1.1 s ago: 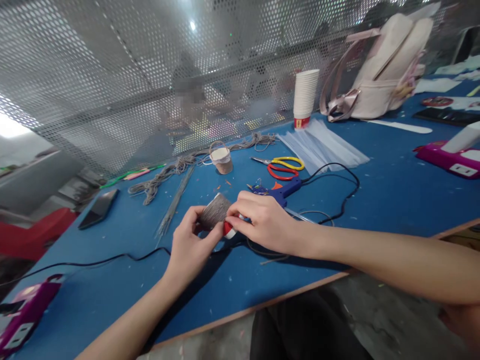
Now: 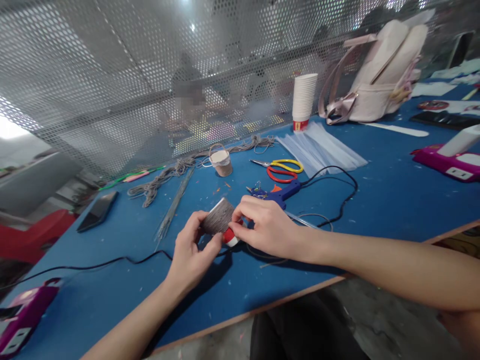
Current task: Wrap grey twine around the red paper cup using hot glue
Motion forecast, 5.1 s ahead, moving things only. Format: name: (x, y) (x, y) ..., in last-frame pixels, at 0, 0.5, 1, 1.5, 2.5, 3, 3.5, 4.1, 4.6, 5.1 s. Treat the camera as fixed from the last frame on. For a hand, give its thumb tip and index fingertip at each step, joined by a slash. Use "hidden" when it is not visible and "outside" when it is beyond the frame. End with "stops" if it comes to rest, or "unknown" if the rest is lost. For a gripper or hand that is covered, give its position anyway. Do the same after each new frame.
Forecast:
red paper cup wrapped in grey twine: (221, 220) (219, 220) (219, 220) (218, 222) (217, 223) (217, 224) (219, 224) (221, 220) (225, 212) (214, 209)
strand of grey twine: (231, 223) (231, 221) (231, 220) (230, 222) (231, 221) (231, 220) (233, 215) (241, 230) (240, 227) (232, 217)
left hand: (220, 231)/(216, 224) (221, 230)/(213, 229) (221, 229)/(210, 231) (221, 230)/(209, 231) (219, 231)/(207, 233) (220, 231)/(205, 232) (207, 228)/(199, 233) (218, 229)/(212, 215) (222, 229)/(214, 209) (215, 221)/(203, 207)
right hand: (234, 222)/(237, 228) (234, 221)/(236, 226) (234, 220)/(236, 225) (233, 222)/(236, 226) (233, 221)/(237, 226) (233, 221)/(237, 225) (231, 215)/(238, 220) (227, 240)/(224, 196) (232, 231)/(225, 194) (235, 231)/(229, 217)

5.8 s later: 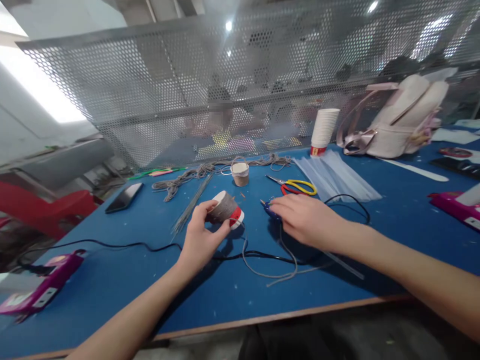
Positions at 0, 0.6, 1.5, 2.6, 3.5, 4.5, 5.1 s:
blue hot glue gun: (275, 211) (279, 207) (275, 236) (274, 242) (275, 242) (282, 232) (285, 231)
right hand: (283, 224)/(271, 219) (291, 207)/(280, 207) (266, 248)/(277, 251) (271, 255)/(274, 254) (270, 254)/(277, 254) (272, 243)/(286, 248) (273, 243)/(287, 247)

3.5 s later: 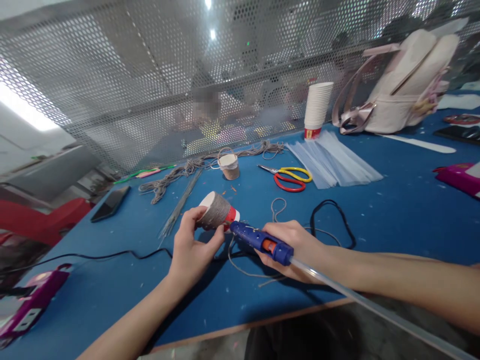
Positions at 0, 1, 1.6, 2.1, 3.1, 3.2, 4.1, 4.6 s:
red paper cup wrapped in grey twine: (218, 211) (218, 213) (219, 213) (220, 215) (219, 214) (217, 214) (216, 200) (213, 190)
blue hot glue gun: (263, 243) (269, 232) (272, 231) (275, 223) (275, 223) (278, 220) (266, 202) (285, 188)
strand of grey twine: (250, 274) (250, 274) (250, 274) (250, 274) (250, 274) (250, 274) (250, 274) (230, 234)
left hand: (219, 225)/(210, 212) (218, 228)/(208, 212) (216, 229)/(206, 212) (216, 230)/(206, 213) (215, 230)/(204, 214) (214, 227)/(203, 212) (216, 213)/(205, 200) (214, 204)/(209, 192)
right hand: (262, 254)/(269, 253) (262, 242)/(278, 246) (263, 242)/(279, 246) (266, 236)/(285, 241) (266, 234)/(283, 239) (269, 234)/(282, 235) (280, 203)/(266, 200) (218, 217)/(224, 213)

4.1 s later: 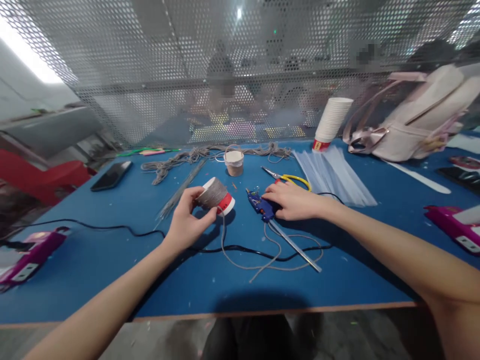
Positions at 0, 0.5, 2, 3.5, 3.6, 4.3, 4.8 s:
red paper cup wrapped in grey twine: (217, 196) (217, 187) (225, 208) stops
blue hot glue gun: (263, 206) (284, 197) stops
strand of grey twine: (244, 267) (227, 230) (236, 210) (235, 209) stops
left hand: (214, 208)/(207, 194) (215, 199)/(213, 188) (228, 214)/(226, 204) (227, 211)/(220, 206) stops
right hand: (275, 209)/(264, 203) (218, 215)/(224, 210) (236, 209)/(238, 213) stops

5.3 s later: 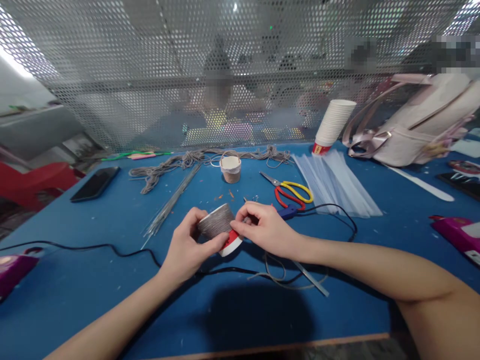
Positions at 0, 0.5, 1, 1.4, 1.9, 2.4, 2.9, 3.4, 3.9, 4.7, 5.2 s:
red paper cup wrapped in grey twine: (221, 227) (214, 226) (217, 220) (221, 216) (219, 208) (222, 213) (222, 216) (217, 210) (217, 212) (218, 216) (219, 216)
blue hot glue gun: (285, 212) (285, 212) (285, 212) (285, 212) (285, 212) (285, 212) (285, 212) (285, 212) (266, 220) (276, 227) (274, 235)
strand of grey twine: (233, 223) (231, 227) (234, 226) (236, 221) (236, 218) (236, 217) (236, 220) (239, 239) (265, 262) stops
left hand: (223, 232)/(208, 230) (218, 228)/(204, 233) (204, 222)/(208, 218) (216, 229)/(218, 217) (221, 220)/(214, 217) (227, 222)/(217, 218) (229, 226)/(218, 221) (219, 223)/(207, 222) (219, 227)/(206, 225) (222, 230)/(209, 229) (222, 231)/(209, 231)
right hand: (231, 225)/(238, 229) (227, 233)/(234, 225) (228, 241)/(230, 217) (234, 234)/(230, 216) (234, 223)/(231, 214) (236, 215)/(240, 219) (237, 219)/(239, 223) (245, 262)/(239, 264) (285, 221)/(266, 212) (268, 240)/(280, 244) (268, 246)/(279, 250)

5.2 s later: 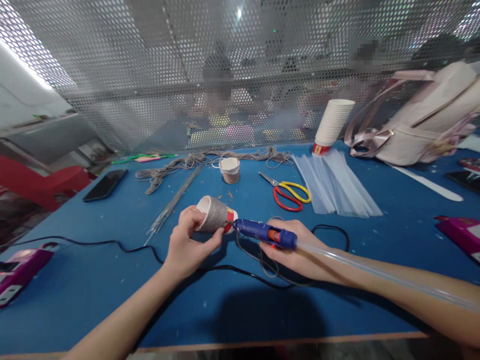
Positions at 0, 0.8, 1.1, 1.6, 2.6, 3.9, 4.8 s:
blue hot glue gun: (266, 233) (271, 229) (273, 227) (272, 232) (274, 221) (290, 214) (290, 214)
strand of grey twine: (253, 257) (253, 257) (253, 257) (253, 257) (253, 257) (232, 244) (237, 234)
right hand: (262, 244)/(272, 248) (265, 241)/(276, 245) (269, 240)/(280, 244) (268, 246)/(278, 248) (271, 239)/(284, 243) (229, 238)/(231, 212) (241, 235)/(241, 235)

